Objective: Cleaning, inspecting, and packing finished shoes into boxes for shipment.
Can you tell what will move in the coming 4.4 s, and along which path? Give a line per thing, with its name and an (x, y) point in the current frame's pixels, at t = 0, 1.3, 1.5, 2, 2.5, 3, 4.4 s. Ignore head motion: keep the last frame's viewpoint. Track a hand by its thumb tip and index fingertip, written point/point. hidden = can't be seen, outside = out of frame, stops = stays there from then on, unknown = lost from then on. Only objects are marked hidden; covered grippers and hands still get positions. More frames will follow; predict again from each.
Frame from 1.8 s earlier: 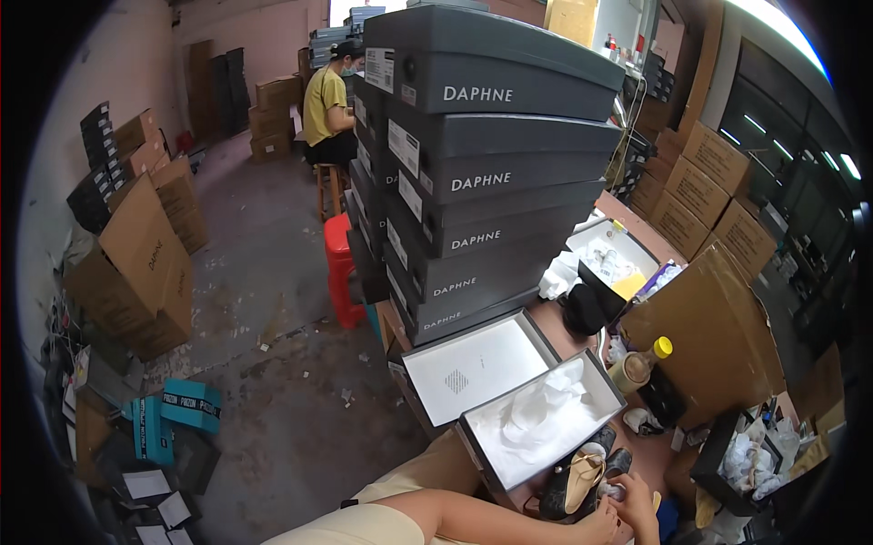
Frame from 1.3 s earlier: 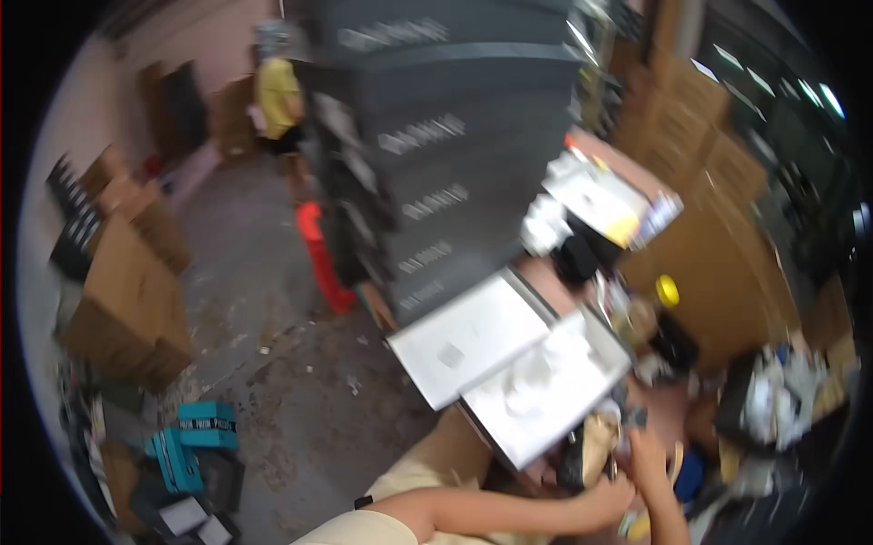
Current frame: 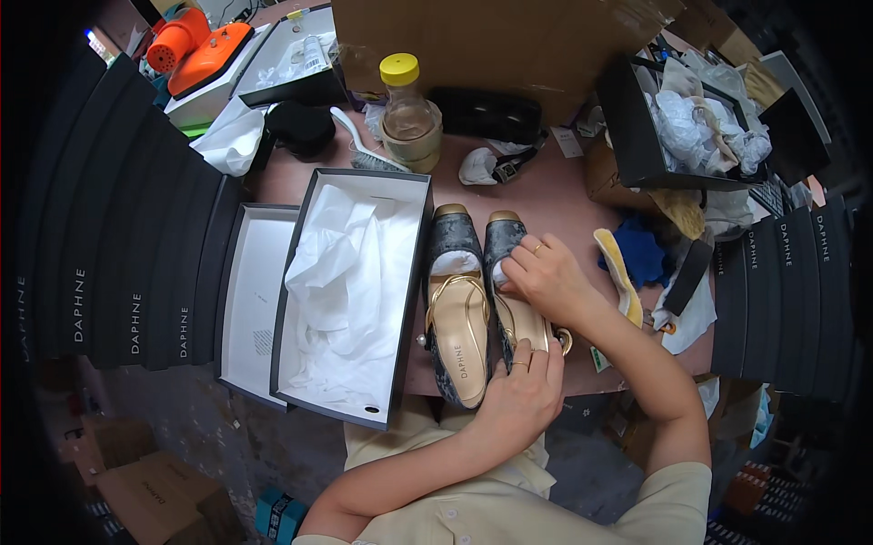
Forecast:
dark patterned shoe with gold straps: (518, 300) (555, 297) stops
open shoebox with white interior: (352, 293) (344, 299) (355, 299) (326, 309) stops
long translucent ribbed wrapping sheet: (341, 361) (341, 361) (341, 361) (379, 305) (334, 298) (190, 263) (200, 256)
white shoe dust bag: (341, 266) (341, 266) (349, 262) (439, 236) (463, 375) (433, 296) (370, 428)
left hand: (556, 395)/(552, 341) (364, 424)/(340, 396) (393, 420)/(367, 392) (374, 358)/(364, 325) (288, 305)/(301, 298) (200, 336)/(188, 310) (235, 328)/(220, 309)
right hand: (508, 294)/(507, 273) (460, 398)/(443, 355) (374, 340)/(340, 303) (511, 159)/(484, 158) (408, 345)/(413, 296) (357, 340)/(350, 330) (253, 352)/(281, 345)

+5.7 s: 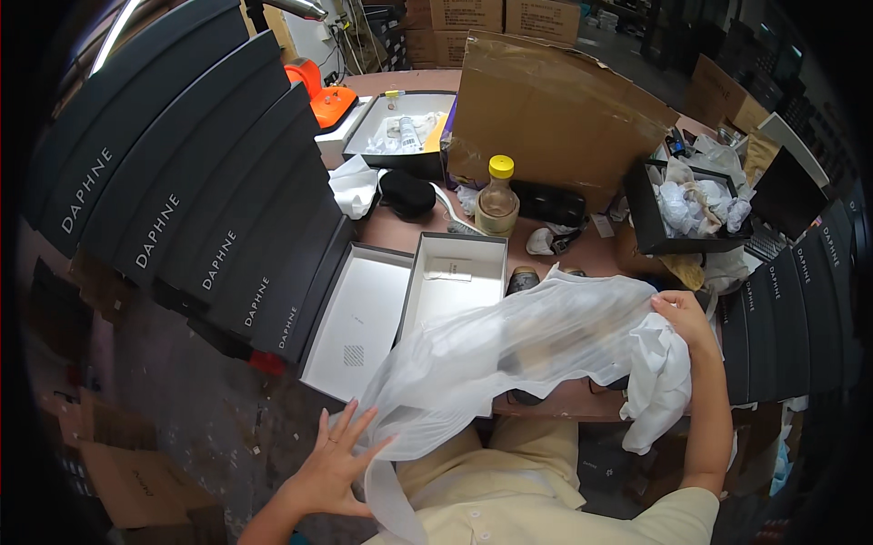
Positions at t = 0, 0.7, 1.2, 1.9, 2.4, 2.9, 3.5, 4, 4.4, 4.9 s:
long translucent ribbed wrapping sheet: (491, 352) (453, 367) (290, 316) (364, 305) (352, 269) (343, 264) (343, 245) stops
white shoe dust bag: (656, 381) (675, 379) (626, 379) (553, 419) (525, 411) (521, 404) (466, 325) (457, 347) (462, 370) (464, 371)
left hand: (381, 500)/(383, 432) (286, 419)/(295, 421) unknown
right hand: (653, 301)/(649, 312) (682, 293)/(678, 305) (611, 301)/(610, 306) (522, 355)/(525, 359) (488, 381)/(490, 379) (472, 404)/(476, 401) (506, 264)/(502, 284) (583, 244)/(593, 243) (597, 237)/(608, 226) (593, 236)/(605, 231)

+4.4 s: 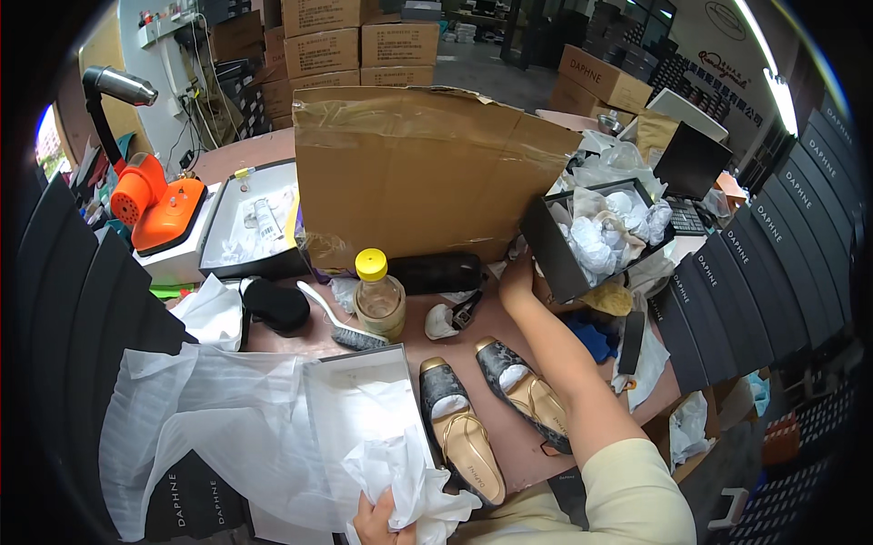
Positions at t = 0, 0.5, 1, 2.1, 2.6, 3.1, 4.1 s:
white shoe dust bag: (406, 488) (409, 488) (413, 489) (399, 491) (367, 495) (388, 482) (393, 493)
white shoe dust bag: hidden hidden hidden hidden hidden (484, 328) (538, 332)
left hand: (399, 520)/(391, 486) (404, 517)/(393, 483) (407, 517)/(394, 482) (394, 518)/(370, 499) (352, 504)/(337, 488) (344, 490)/(320, 460) (327, 524)/(323, 504)
right hand: (499, 277)/(508, 260) (495, 278)/(506, 268) (501, 268)/(508, 262) (409, 377)/(392, 354) (420, 535)/(384, 476) (611, 304)/(605, 285) (426, 434)/(449, 426)

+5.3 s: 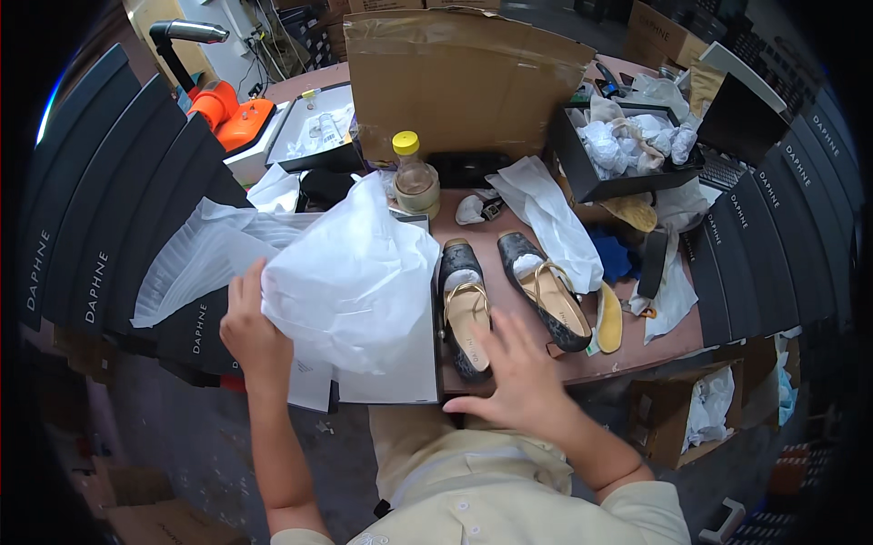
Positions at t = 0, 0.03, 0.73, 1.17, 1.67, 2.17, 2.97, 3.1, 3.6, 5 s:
dark patterned shoe with gold straps: (465, 308) (465, 308) (522, 342) (516, 353) (470, 349) (487, 340) (433, 319) (440, 321) (447, 273) (376, 327)
white shoe dust bag: (352, 279) (350, 275) (393, 212) (409, 251) (397, 250) (448, 283) (436, 317) (443, 317) (436, 266) (383, 318)
left hand: (262, 298)/(263, 256) (261, 286)/(264, 245) (424, 204)/(403, 217) (456, 274)/(450, 246) (421, 323)/(435, 276) (427, 356)/(428, 321) (271, 316)/(277, 297) (316, 282)/(329, 273) (373, 347)/(412, 314) (381, 410)/(371, 381)
right hand: (470, 360)/(486, 309) (465, 373)/(481, 330) (625, 387)/(571, 371) (598, 403)/(543, 370) (496, 405)/(504, 387) (532, 363)/(508, 348) (478, 397)/(467, 369) (487, 400)/(482, 357) (463, 383)/(477, 332) (390, 349)/(413, 323)

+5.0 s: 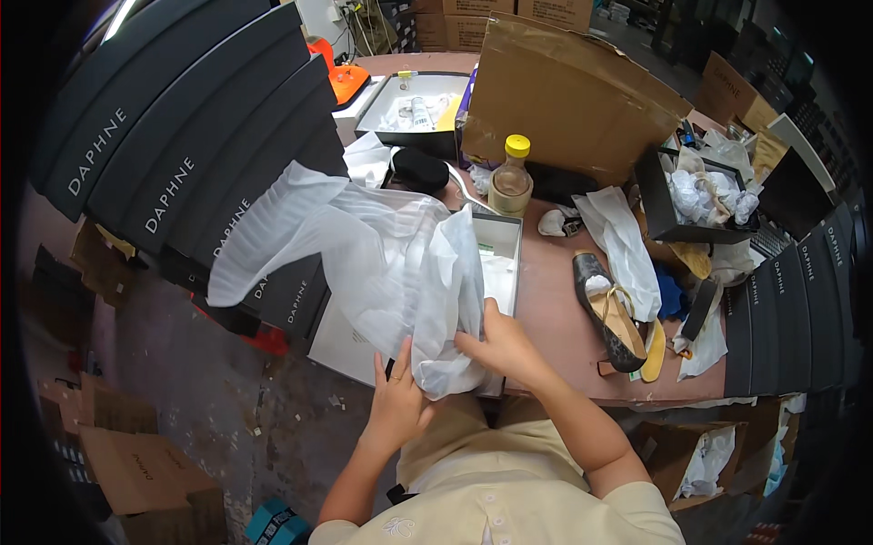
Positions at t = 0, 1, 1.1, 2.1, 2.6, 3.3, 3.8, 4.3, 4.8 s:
dark patterned shoe with gold straps: (608, 312) (608, 312) (608, 312) (608, 312) (608, 312) (630, 360) (656, 348) (575, 347) (599, 351)
long translucent ribbed wrapping sheet: (355, 259) (323, 260) (324, 252) (515, 349) stops
white shoe dust bag: (621, 248) (621, 248) (621, 248) (621, 224) (661, 315) (502, 263) (521, 240) (502, 228) (594, 286)
left hand: (431, 396)/(430, 366) (347, 343)/(358, 319) (339, 300)/(358, 276) (574, 475)/(599, 459) (616, 259)/(619, 210) (538, 328)/(556, 315) (564, 257)/(577, 244) (516, 253)/(539, 237) (593, 372)/(623, 338)
right hand: (460, 337)/(482, 317) (442, 334)/(463, 316) (437, 341)/(459, 319) (636, 267)/(643, 261) (746, 325)/(753, 310) (613, 354)/(655, 320) (707, 405)/(663, 385) (641, 379)/(591, 375) (644, 381)/(606, 372)

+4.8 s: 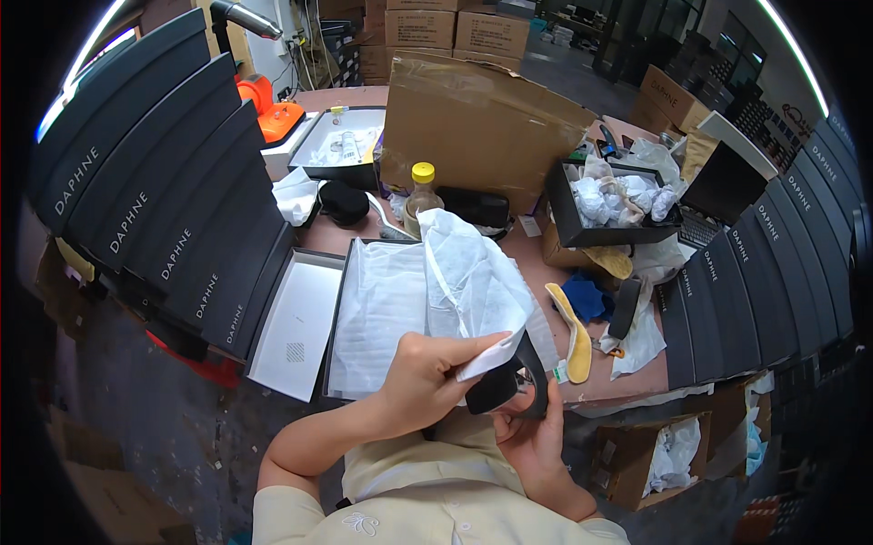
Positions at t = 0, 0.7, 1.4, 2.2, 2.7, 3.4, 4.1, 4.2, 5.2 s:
dark patterned shoe with gold straps: (501, 352) (446, 288) (438, 290) (474, 314) (518, 361) (562, 373) (495, 338) (499, 329) (527, 337)
white shoe dust bag: (473, 289) (457, 295) (452, 301) (479, 325) (506, 365) (548, 379) (479, 331) (488, 315) (542, 345)
left hand: (482, 368)/(506, 333) (407, 233)/(412, 231) (423, 272)/(402, 260) (444, 260)/(436, 270) (571, 258)/(571, 273) (562, 388)/(535, 324) (516, 407)/(509, 348) (520, 393)/(502, 348) (513, 352)/(542, 355)
right hand: (556, 378)/(516, 373) (483, 326)/(507, 300) (473, 320)/(474, 316) (513, 327)/(516, 316) (540, 385)/(579, 282) (586, 372)/(618, 319) (498, 338)/(529, 259) (498, 385)/(546, 322) (588, 417)/(608, 369)

